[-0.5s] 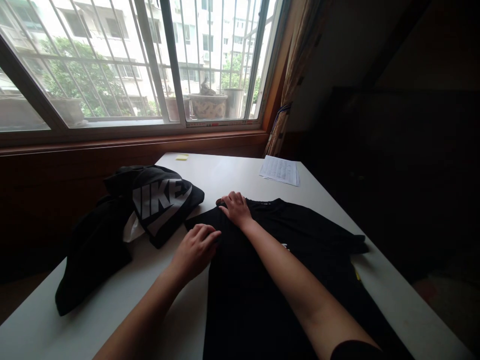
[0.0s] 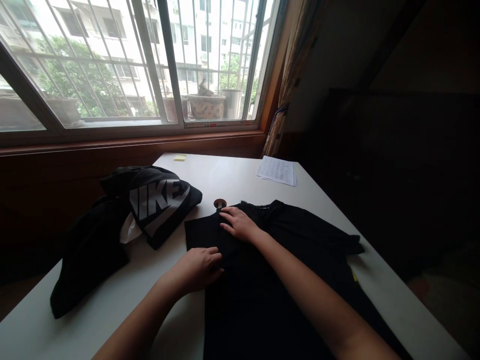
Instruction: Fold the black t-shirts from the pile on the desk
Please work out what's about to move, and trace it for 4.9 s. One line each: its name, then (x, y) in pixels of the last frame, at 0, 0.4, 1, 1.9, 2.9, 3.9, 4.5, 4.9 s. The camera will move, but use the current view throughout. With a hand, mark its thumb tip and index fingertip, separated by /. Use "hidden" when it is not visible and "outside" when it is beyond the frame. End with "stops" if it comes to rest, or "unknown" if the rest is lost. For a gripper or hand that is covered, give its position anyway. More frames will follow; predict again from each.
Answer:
black t-shirt with white LIFE print: (269, 274) (267, 280) (268, 285) (263, 280) stops
left hand: (221, 271)/(215, 271) (213, 247)/(218, 234) (191, 227)/(193, 217) (234, 210)/(231, 204) (261, 226)/(259, 212) unknown
right hand: (221, 225)/(218, 215) (227, 231)/(220, 222) (281, 218)/(277, 210) (278, 222)/(274, 212) (289, 226)/(288, 214) (352, 255)/(352, 255) (350, 263)/(351, 255) (370, 252)/(368, 248)

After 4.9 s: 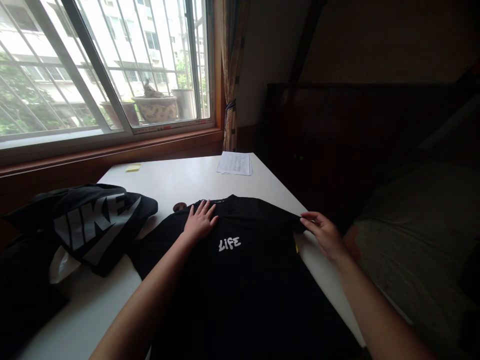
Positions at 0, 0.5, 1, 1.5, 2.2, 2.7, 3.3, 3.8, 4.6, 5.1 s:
right hand: (301, 219)/(302, 215) (294, 219)/(301, 211) (291, 224)/(296, 219) (301, 218)/(299, 210) (294, 207)/(291, 204) (299, 208)/(297, 207) (263, 209)/(264, 201) (274, 204)/(275, 197) (288, 206)/(292, 206) (258, 204)/(255, 198)

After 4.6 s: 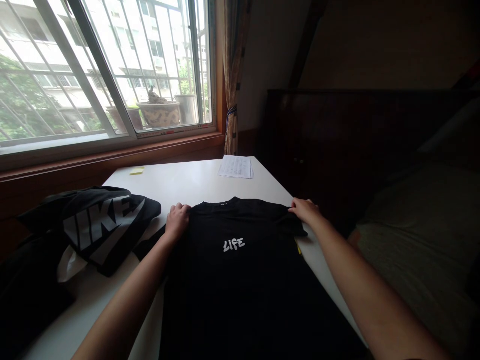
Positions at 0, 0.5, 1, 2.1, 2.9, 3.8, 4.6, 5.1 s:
black t-shirt with white LIFE print: (232, 270) (232, 269) (231, 266) (235, 267) (235, 270) (234, 270) (222, 274) (222, 273)
left hand: (189, 212)/(191, 209) (213, 220)/(208, 208) (215, 217)/(206, 205) (174, 260)/(180, 242) (159, 246)/(158, 230) (153, 248)/(153, 237) (131, 243)/(134, 233) (131, 245)/(138, 234)
right hand: (289, 209)/(293, 209) (259, 207)/(256, 200) (236, 210)/(240, 199) (243, 208)/(247, 198) (204, 229)/(201, 216) (163, 272)/(157, 251) (216, 219)/(216, 210) (214, 223)/(214, 211)

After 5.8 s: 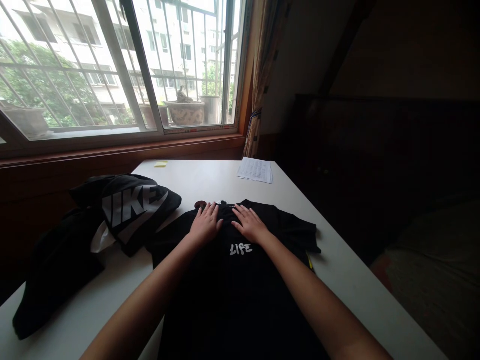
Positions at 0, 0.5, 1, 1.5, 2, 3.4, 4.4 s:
right hand: (233, 223)/(233, 210) (235, 221)/(234, 209) (249, 217)/(250, 204) stops

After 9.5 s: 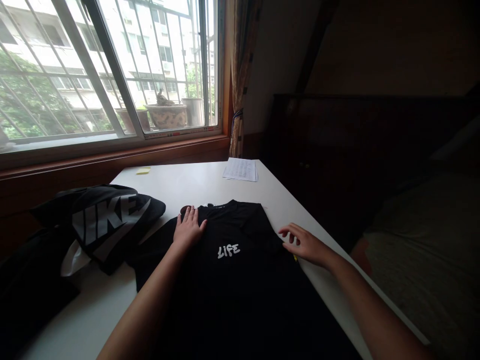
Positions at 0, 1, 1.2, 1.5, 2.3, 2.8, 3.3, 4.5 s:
left hand: (206, 220)/(198, 209) (203, 216)/(199, 204) (230, 213)/(230, 205) (252, 220)/(249, 207) (264, 223)/(266, 213) (262, 219)/(261, 207) (259, 220)/(261, 213) (257, 233)/(259, 219)
right hand: (285, 243)/(279, 235) (289, 240)/(286, 240) (289, 241)/(284, 237) (292, 244)/(281, 240) (290, 248)/(282, 244) (295, 239)/(291, 239) (291, 245)/(288, 243) (304, 229)/(304, 229)

